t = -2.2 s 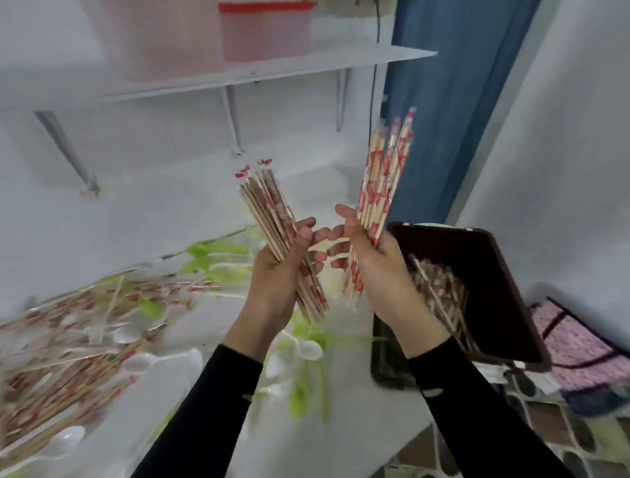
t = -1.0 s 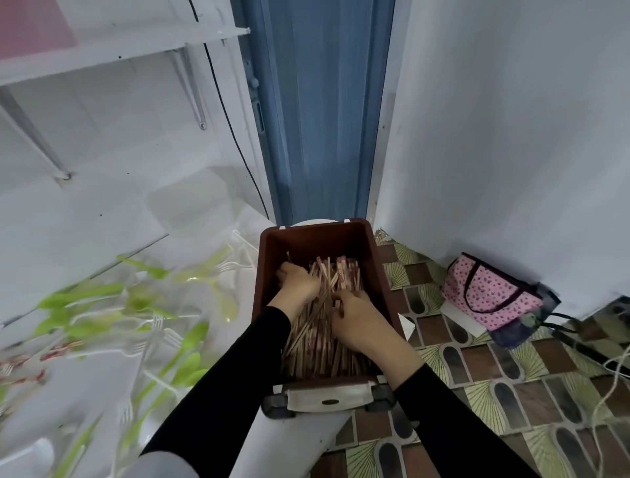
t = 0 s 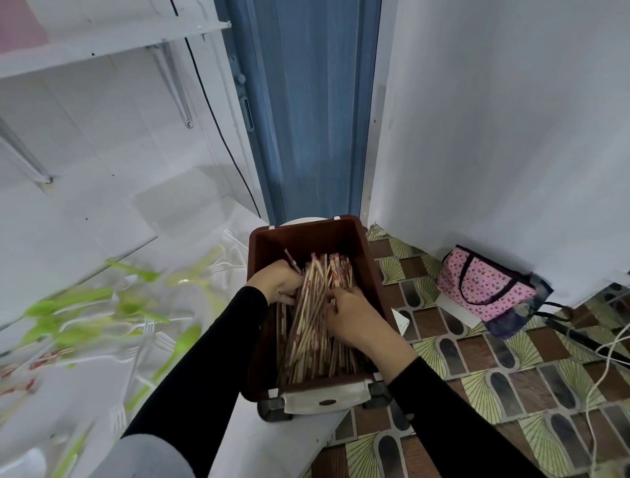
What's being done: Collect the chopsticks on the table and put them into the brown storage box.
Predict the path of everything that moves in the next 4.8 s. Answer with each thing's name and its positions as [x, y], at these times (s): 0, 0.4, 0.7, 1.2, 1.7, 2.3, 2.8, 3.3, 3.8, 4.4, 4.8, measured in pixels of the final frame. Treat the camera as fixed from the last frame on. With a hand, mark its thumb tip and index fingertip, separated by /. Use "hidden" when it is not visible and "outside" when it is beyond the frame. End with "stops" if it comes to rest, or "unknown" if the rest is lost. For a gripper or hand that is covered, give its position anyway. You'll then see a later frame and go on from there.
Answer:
bundle of wrapped chopsticks: [336, 309] [335, 312] [336, 312] [337, 310] [323, 315] hidden hidden hidden hidden hidden hidden
left hand: [313, 274]/[307, 280] [303, 277]/[302, 285] [304, 289]/[299, 291] [306, 299]/[303, 277] [292, 292]/[298, 271] outside outside outside outside outside outside
right hand: [328, 301]/[327, 294] [329, 301]/[328, 296] [329, 301]/[328, 295] [334, 332]/[327, 291] [318, 301]/[317, 283] outside outside outside outside outside outside

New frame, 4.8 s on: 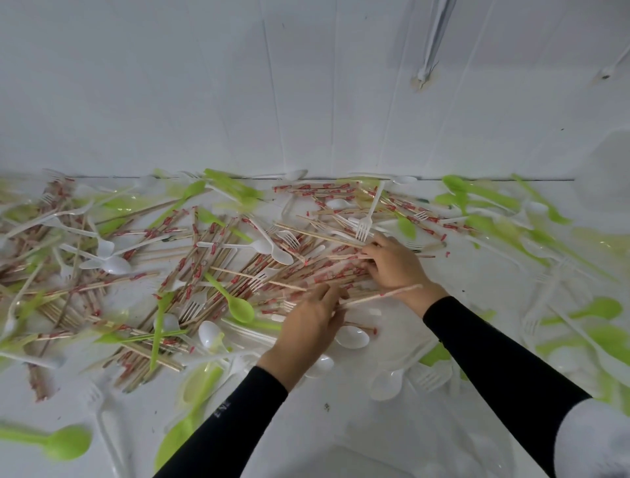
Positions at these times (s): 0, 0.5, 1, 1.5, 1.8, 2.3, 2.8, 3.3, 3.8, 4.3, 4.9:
bundle of wrapped chopsticks: [345, 302] [328, 329] [325, 287] [288, 275] [246, 240] [278, 279] [273, 205] [347, 279] [334, 281] [333, 267] [357, 272]
bundle of wrapped chopsticks: [369, 254] [386, 237] [415, 188] [360, 250] [336, 239] [342, 298] [380, 265] [425, 244] [394, 259] [417, 244] [430, 218]
left hand: [343, 308]/[342, 300] [322, 331]/[329, 326] [333, 289]/[331, 290] [303, 277]/[309, 275] [268, 251]/[280, 251] [279, 286]/[274, 278] [280, 217]/[292, 216] [363, 291]/[347, 291] [333, 292]/[336, 280] [323, 267]/[329, 262] [359, 271]/[360, 262]
right hand: [363, 258]/[359, 248] [370, 238]/[367, 233] [389, 203]/[387, 200] [344, 228]/[361, 245] [326, 244]/[319, 247] [337, 300]/[339, 284] [384, 272]/[383, 273] [422, 251]/[419, 243] [390, 268]/[380, 256] [405, 249]/[408, 253] [416, 220]/[422, 224]

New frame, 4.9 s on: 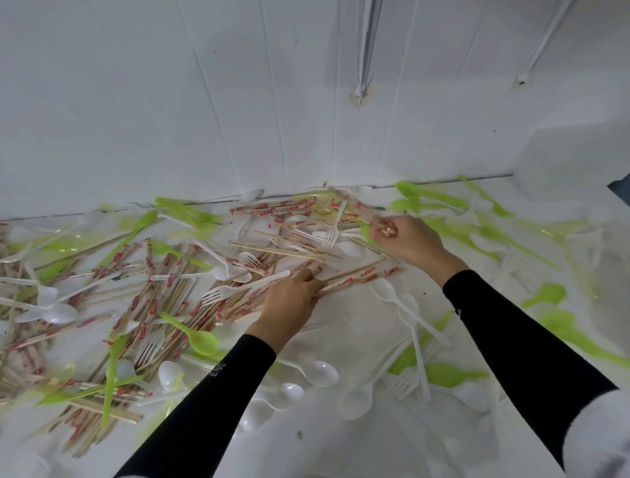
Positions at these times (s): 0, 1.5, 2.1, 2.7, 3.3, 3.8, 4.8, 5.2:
bundle of wrapped chopsticks: [320, 288] [304, 297] [182, 214] [275, 264] [274, 195] [286, 213] [276, 201] [298, 202]
bundle of wrapped chopsticks: [384, 227] [406, 233] [352, 276] [382, 203] [366, 192] [377, 219] [389, 242] [431, 204]
left hand: [322, 286]/[322, 277] [305, 297]/[300, 293] [213, 225]/[220, 229] [288, 271]/[286, 266] [268, 207]/[279, 207] [286, 219]/[288, 206] [278, 213]/[282, 216] [296, 213]/[291, 216]
right hand: [371, 230]/[377, 233] [397, 242]/[389, 244] [333, 282]/[335, 276] [351, 201]/[356, 223] [368, 200]/[359, 199] [368, 218]/[379, 223] [373, 242]/[381, 243] [419, 212]/[426, 206]

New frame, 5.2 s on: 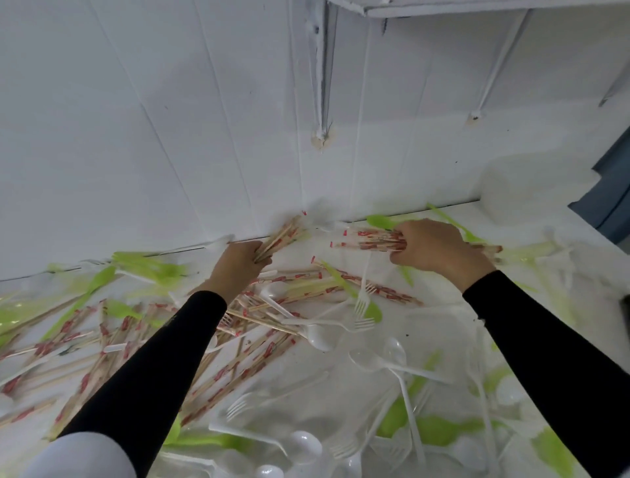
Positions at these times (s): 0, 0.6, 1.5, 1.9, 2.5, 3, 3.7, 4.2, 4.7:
bundle of wrapped chopsticks: [268, 248] [264, 239] [326, 294] [388, 309] [388, 327] outside outside outside outside
bundle of wrapped chopsticks: [404, 242] [391, 287] [495, 317] [520, 364] [607, 337] outside outside outside outside
white plastic fork: [363, 294] [363, 294] [457, 295] [489, 315] [540, 389] hidden hidden hidden hidden
left hand: [267, 260]/[262, 264] [246, 255]/[253, 251] [352, 277]/[350, 286] [430, 318]/[432, 314] [416, 330]/[409, 328] outside outside outside outside
right hand: [393, 252]/[399, 245] [368, 282]/[375, 282] [454, 328]/[469, 343] [489, 374]/[471, 372] [572, 309]/[540, 318] outside outside outside outside

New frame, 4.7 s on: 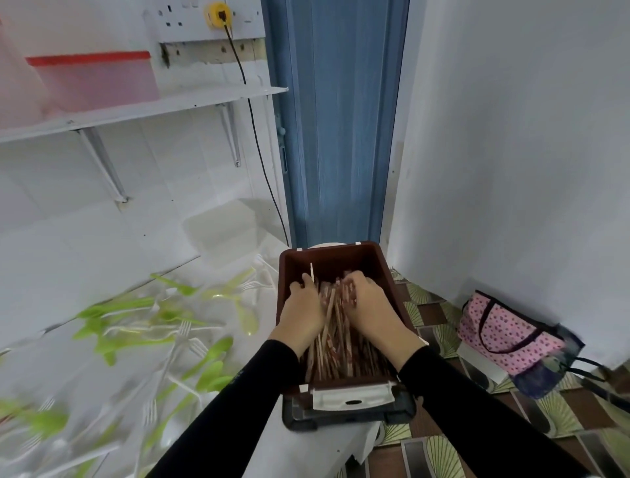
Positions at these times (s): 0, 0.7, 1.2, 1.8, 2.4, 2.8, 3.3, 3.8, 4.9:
left hand: [320, 302]/[301, 277] [155, 364]/[163, 359] outside outside outside outside outside outside outside
right hand: [346, 296]/[344, 286] [181, 342]/[169, 342] outside outside outside outside outside outside outside

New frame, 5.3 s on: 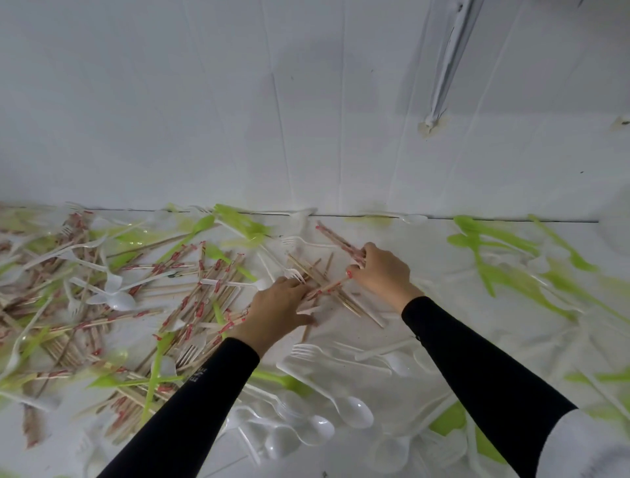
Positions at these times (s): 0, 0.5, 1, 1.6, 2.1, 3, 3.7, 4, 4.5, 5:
bundle of wrapped chopsticks: [310, 295] [278, 299] [251, 268] [288, 296] [210, 258] [100, 292] [209, 284] [182, 293] [163, 306] [57, 357]
bundle of wrapped chopsticks: [354, 253] [326, 270] [385, 250] [375, 264] [327, 317] [282, 305] [327, 325] [277, 323] [328, 292] [334, 261]
green plastic spoon: [219, 354] [219, 354] [219, 354] [219, 354] [219, 354] [219, 354] [219, 354] [219, 354] [271, 335] [259, 341]
left hand: [318, 317]/[311, 288] [281, 313]/[270, 309] [260, 280]/[266, 290] [295, 311]/[282, 314] [220, 250]/[228, 251] [132, 281]/[139, 306] [225, 299]/[213, 298] [195, 298]/[175, 308] [166, 316]/[158, 331] [73, 335]/[95, 335]
right hand: [350, 265]/[363, 262] [320, 288]/[330, 289] [367, 247]/[366, 251] [370, 274]/[381, 275] [320, 314]/[305, 305] [270, 311]/[255, 296] [323, 329]/[303, 312] [271, 327]/[251, 313] [312, 303]/[315, 287] [319, 257]/[278, 222]

